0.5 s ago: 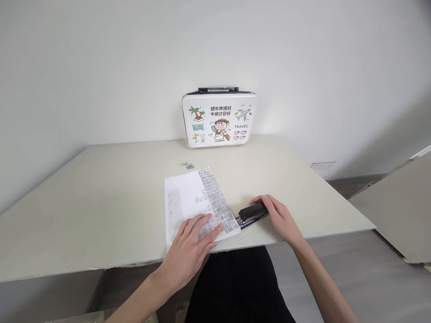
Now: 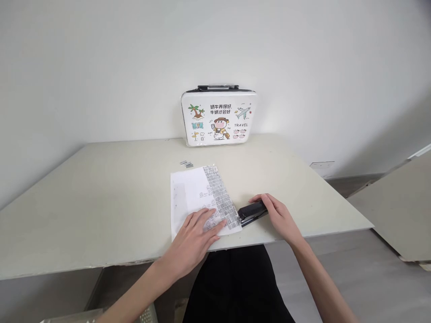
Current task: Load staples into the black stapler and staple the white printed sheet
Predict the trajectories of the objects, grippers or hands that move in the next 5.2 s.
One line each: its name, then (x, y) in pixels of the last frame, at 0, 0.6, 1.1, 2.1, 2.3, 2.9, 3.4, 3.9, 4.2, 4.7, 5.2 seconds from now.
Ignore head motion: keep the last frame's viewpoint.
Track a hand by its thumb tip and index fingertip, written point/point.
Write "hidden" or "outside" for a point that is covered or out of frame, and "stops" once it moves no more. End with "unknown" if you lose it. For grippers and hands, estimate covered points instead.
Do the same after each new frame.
black stapler: (253, 213) (254, 212) (254, 211) (243, 214) (243, 214) (251, 212) (257, 210) (258, 211) (259, 212) (263, 207) (280, 195)
white printed sheet: (201, 199) (203, 199) (207, 198) (205, 200) (204, 199) (203, 200) (203, 201) (204, 201) (207, 198) (211, 199) (214, 204)
left hand: (216, 237)/(227, 223) (236, 229)/(238, 212) (241, 229)/(240, 211) (243, 229)/(241, 208) (242, 228)/(240, 210) (243, 228)/(238, 207) (242, 228)/(237, 204) (243, 230)/(234, 202) (244, 230)/(234, 201) (241, 231)/(236, 199) (206, 237)/(209, 207)
right hand: (264, 195)/(252, 202) (264, 195)/(252, 200) (260, 194)/(252, 201) (224, 198)/(220, 198) (223, 200)/(219, 196) (221, 203)/(217, 196) (222, 204)/(218, 194) (229, 197)/(226, 201) (267, 191)/(272, 208) (267, 212)/(268, 206) (280, 201)/(284, 199)

